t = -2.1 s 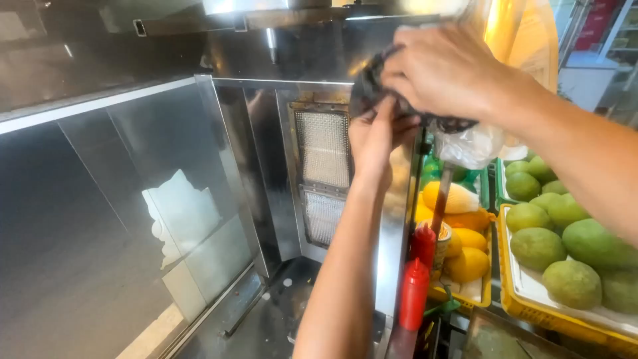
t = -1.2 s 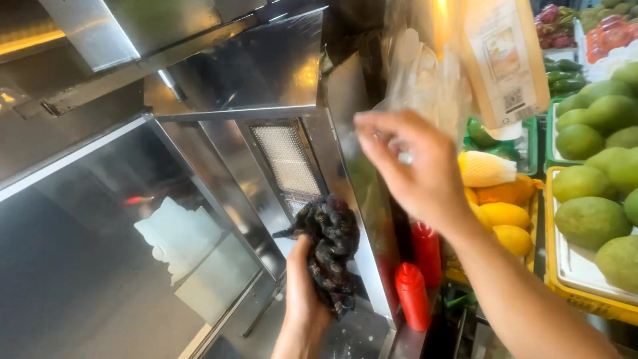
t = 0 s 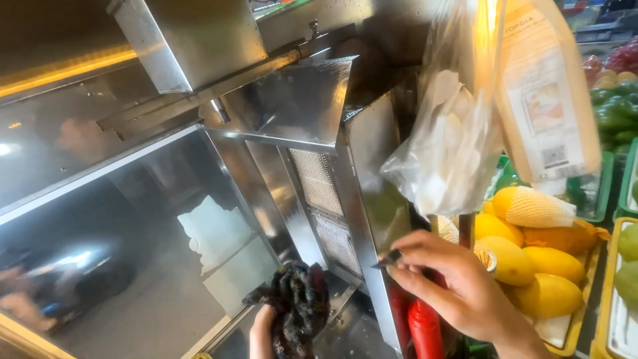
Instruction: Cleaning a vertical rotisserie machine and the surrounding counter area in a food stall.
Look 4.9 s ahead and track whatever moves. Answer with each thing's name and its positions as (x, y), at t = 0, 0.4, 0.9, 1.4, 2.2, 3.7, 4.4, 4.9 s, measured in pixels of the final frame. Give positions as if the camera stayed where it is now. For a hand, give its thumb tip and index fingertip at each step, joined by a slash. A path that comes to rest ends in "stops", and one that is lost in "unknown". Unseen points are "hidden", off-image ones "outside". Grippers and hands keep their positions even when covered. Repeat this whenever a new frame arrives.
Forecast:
dark cleaning cloth: (295, 307) outside outside outside outside (380, 29) (385, 30) outside
small dark scrap: (389, 259) outside hidden hidden hidden hidden hidden hidden
left hand: (271, 298)/(294, 277) outside outside outside (403, 165)/(355, 148) (401, 128)/(372, 134) (399, 134)/(369, 134) (394, 130)/(366, 128)
right hand: (394, 283)/(384, 279) outside outside outside (466, 1)/outside (419, 16)/(421, 25) (393, 39)/(394, 36) outside

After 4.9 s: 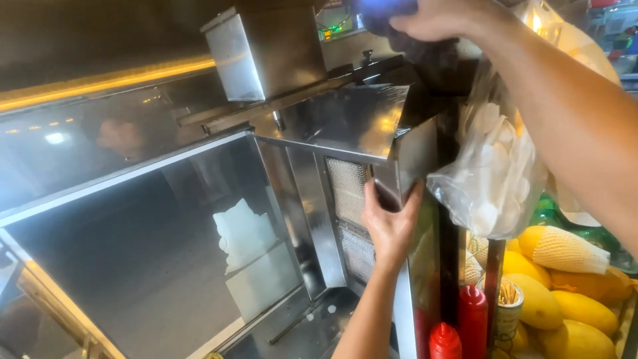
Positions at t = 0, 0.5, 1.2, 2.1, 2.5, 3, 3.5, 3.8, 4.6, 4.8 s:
dark cleaning cloth: (404, 32) (363, 78) (266, 75) (242, 96) (307, 66) (261, 88) (269, 84) (320, 40) (252, 140) (240, 135)
left hand: (420, 188)/(392, 180) (241, 144)/(249, 130) (214, 98)/(234, 87) (208, 105)/(235, 95) (187, 112)/(230, 96) (140, 126)/(220, 96) (168, 112)/(220, 95) (221, 101)/(231, 95) (256, 139)/(256, 108) (205, 145)/(193, 118)
right hand: (398, 25)/(396, 20) (349, 56)/(358, 45) (275, 96)/(275, 74) (243, 119)/(245, 100) (313, 77)/(317, 66) (255, 107)/(259, 95) (268, 94)/(266, 84) (320, 54)/(331, 24) (230, 124)/(222, 112) (241, 144)/(234, 122)

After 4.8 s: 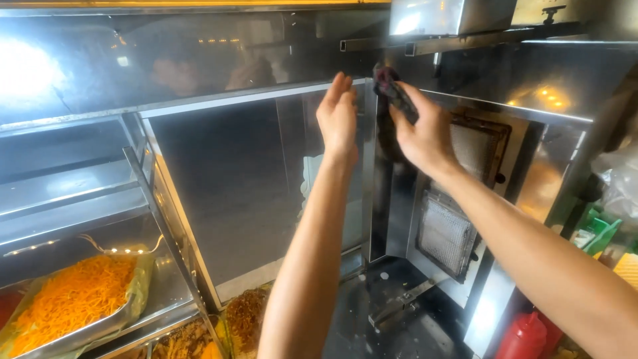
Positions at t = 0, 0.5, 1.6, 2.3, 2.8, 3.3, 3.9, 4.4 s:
dark cleaning cloth: (393, 95) (329, 91) (383, 82) (359, 87) (354, 125) (373, 166) (478, 62) (461, 67)
left hand: (351, 99)/(341, 73) (306, 57)/(311, 36) (367, 52)/(350, 39) (339, 43)/(345, 40) (285, 52)/(284, 38) (367, 155)/(367, 155) (437, 55)/(421, 50) (433, 57)/(431, 52)
right hand: (391, 104)/(392, 82) (336, 81)/(335, 55) (388, 60)/(383, 57) (368, 63)/(361, 58) (357, 113)/(349, 94) (387, 173)/(388, 129) (479, 54)/(487, 52) (474, 63)/(477, 52)

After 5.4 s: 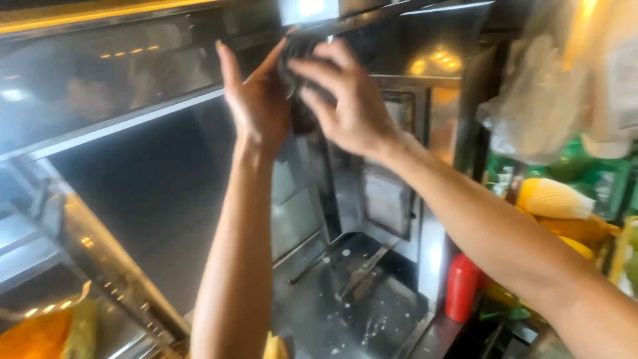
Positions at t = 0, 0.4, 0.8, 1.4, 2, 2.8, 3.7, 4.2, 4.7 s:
dark cleaning cloth: (301, 70) (523, 25) (462, 56) (479, 74) (470, 54) (496, 55) (461, 56) (464, 54) (465, 63)
left hand: (215, 55)/(295, 33) (340, 126)/(340, 119) (459, 155)/(407, 143) (452, 152)/(409, 144) (449, 157)/(409, 149) (443, 161)/(405, 151) stops
right hand: (305, 89)/(290, 62) (529, 28)/outside (471, 47)/(470, 38) (461, 57)/(466, 72) (473, 53)/(480, 53) (487, 38)/(477, 39) (457, 52)/(466, 52) (460, 51)/(466, 48) (448, 69)/(456, 80)

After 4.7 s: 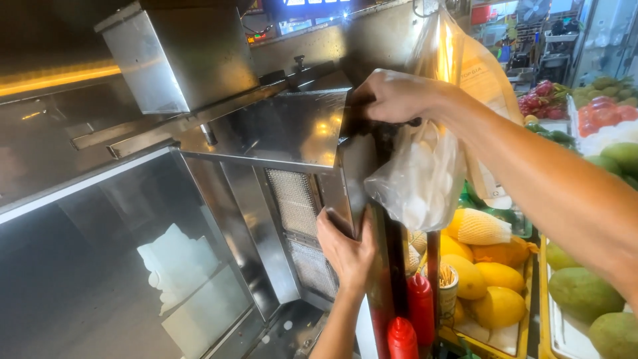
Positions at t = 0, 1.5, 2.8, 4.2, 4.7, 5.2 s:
dark cleaning cloth: (371, 112) (377, 103) (380, 86) (428, 309) outside hidden
left hand: (369, 214)/(332, 208) (372, 214)/(317, 202) (346, 138)/(344, 139) outside/(334, 355) unknown
right hand: (355, 119)/(366, 128) (361, 81)/(353, 82) (392, 48)/(382, 46) (429, 277)/(391, 275) outside unknown

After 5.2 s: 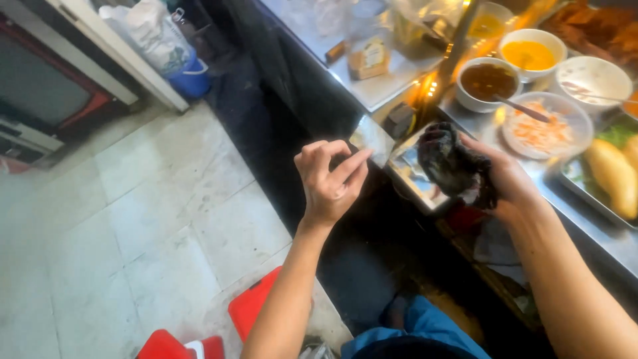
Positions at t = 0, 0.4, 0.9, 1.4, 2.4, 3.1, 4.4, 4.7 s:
dark cleaning cloth: (456, 165) (386, 129) (373, 114) (340, 93) (216, 87) outside outside outside
small stained square card: (372, 140) (328, 131) (291, 120) (249, 110) (111, 253) hidden hidden hidden
left hand: (363, 155)/(372, 147) (322, 145)/(329, 141) (285, 135)/(280, 130) (245, 122)/(242, 124) (126, 267)/(133, 267) outside outside outside
right hand: (469, 139)/(449, 138) (387, 100)/(376, 110) (375, 88)/(365, 100) (346, 72)/(335, 78) (206, 64)/(191, 75) outside outside outside

